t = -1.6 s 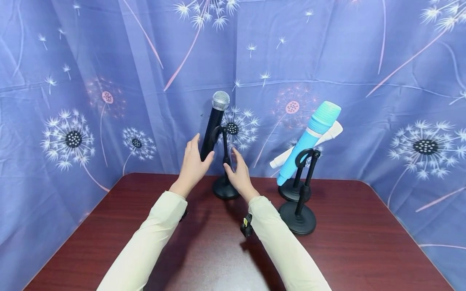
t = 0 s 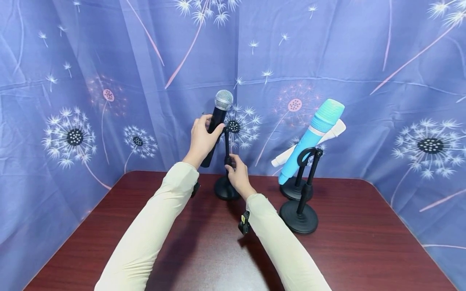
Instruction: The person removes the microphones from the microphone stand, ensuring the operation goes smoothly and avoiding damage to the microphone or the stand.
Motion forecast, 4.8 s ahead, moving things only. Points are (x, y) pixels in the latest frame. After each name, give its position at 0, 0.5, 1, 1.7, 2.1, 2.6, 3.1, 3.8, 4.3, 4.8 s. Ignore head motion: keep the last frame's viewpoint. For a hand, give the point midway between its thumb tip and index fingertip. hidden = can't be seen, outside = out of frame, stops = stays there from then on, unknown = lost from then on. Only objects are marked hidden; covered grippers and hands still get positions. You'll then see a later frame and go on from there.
black microphone with silver head: (216, 124) (211, 125) (210, 123) (209, 125) (205, 129) (205, 131) (204, 131) (199, 131) (192, 145) (187, 161)
black desktop microphone stand: (228, 162) (225, 164) (224, 166) (225, 172) (223, 176) (223, 178) (225, 177) (227, 175) (226, 172) (225, 172)
left hand: (221, 119) (219, 118) (218, 116) (218, 118) (215, 123) (214, 125) (213, 126) (203, 126) (193, 135) (187, 148)
right hand: (230, 160) (226, 162) (225, 164) (224, 170) (223, 175) (222, 177) (224, 177) (226, 176) (226, 172) (224, 171)

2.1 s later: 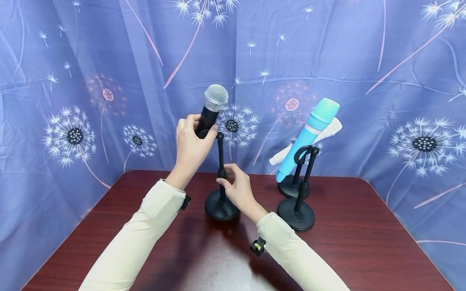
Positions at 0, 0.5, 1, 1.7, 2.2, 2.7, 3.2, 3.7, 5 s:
black microphone with silver head: (204, 128) (203, 130) (203, 130) (198, 129) (191, 143) (186, 160) (186, 174) (184, 189) (183, 217)
left hand: (214, 122) (213, 124) (211, 125) (202, 125) (192, 134) (186, 147) (187, 159) (188, 175) (189, 201)

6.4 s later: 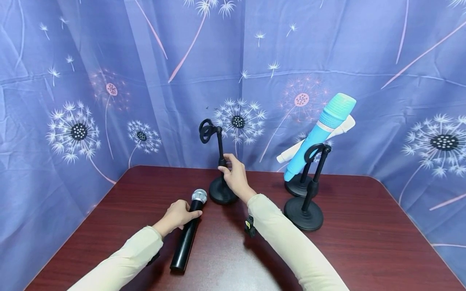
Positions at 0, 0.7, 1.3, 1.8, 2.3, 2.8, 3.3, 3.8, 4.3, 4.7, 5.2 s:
black microphone with silver head: (189, 230) (190, 230) (191, 230) (191, 230) (191, 231) (195, 233) (199, 235) stops
black desktop microphone stand: (222, 163) (216, 160) (212, 159) stops
right hand: (222, 161) (216, 158) (211, 157) (210, 157) (210, 157) (210, 157) (210, 158) (210, 158) (209, 160) stops

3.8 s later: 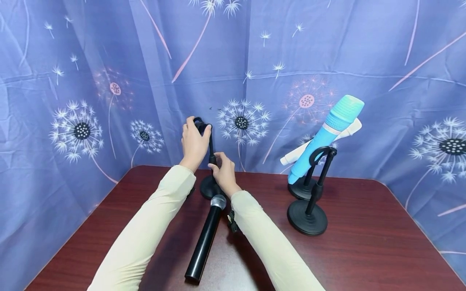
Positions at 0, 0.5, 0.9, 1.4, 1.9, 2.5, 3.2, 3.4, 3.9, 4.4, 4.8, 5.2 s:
left hand: (204, 120) (203, 119) (205, 121) (205, 124) (207, 140) (208, 144) (208, 144) (208, 143) (205, 142) (206, 143) (211, 146) (215, 149)
right hand: (212, 159) (212, 161) (212, 162) (213, 163) (212, 163) (213, 163) (222, 171) (226, 174) (231, 180) (237, 184) (250, 185) (261, 193)

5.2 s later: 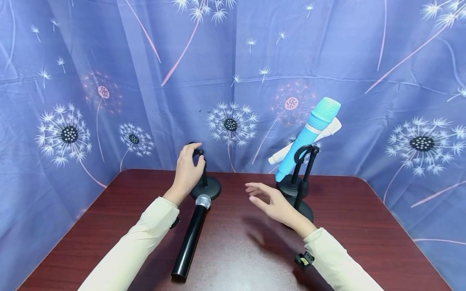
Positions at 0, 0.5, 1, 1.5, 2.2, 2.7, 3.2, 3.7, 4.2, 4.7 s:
light blue microphone: (307, 138) (307, 138) (307, 138) (307, 138) (307, 138) (307, 138) (307, 138) (304, 138) (293, 136) (279, 134)
black desktop microphone stand: (303, 189) (303, 189) (303, 189) (303, 189) (303, 189) (303, 187) (303, 187) (300, 186) (293, 185) (282, 183)
left hand: (205, 149) (215, 151) (231, 148) (254, 142) (283, 136) (295, 137) (305, 140) (303, 140) (292, 138) (278, 134)
right hand: (250, 191) (268, 194) (290, 186) (322, 170) (312, 174) (303, 182) (304, 183) (301, 182) (293, 181) (282, 179)

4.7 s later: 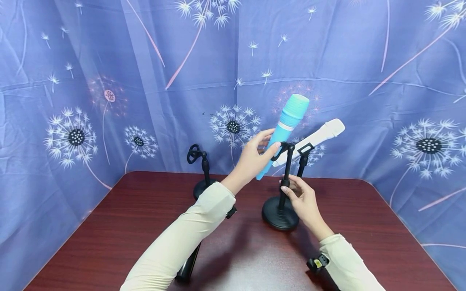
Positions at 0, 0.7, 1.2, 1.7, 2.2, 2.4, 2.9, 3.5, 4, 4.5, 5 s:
light blue microphone: (281, 136) (256, 131) (243, 129) (239, 130) (238, 131) (236, 131) (236, 132) (234, 132) (233, 132) (233, 133) (227, 134)
black desktop microphone stand: (285, 185) (266, 180) (257, 178) (253, 178) (254, 178) (254, 178) (254, 178) (255, 178) stops
left hand: (280, 136) (258, 130) (249, 127) (246, 129) (244, 129) (242, 129) (240, 129) (238, 130) (237, 130) (236, 130) (231, 129)
right hand: (284, 182) (266, 178) (257, 175) (253, 176) (253, 176) (253, 176) (253, 176) (253, 176) stops

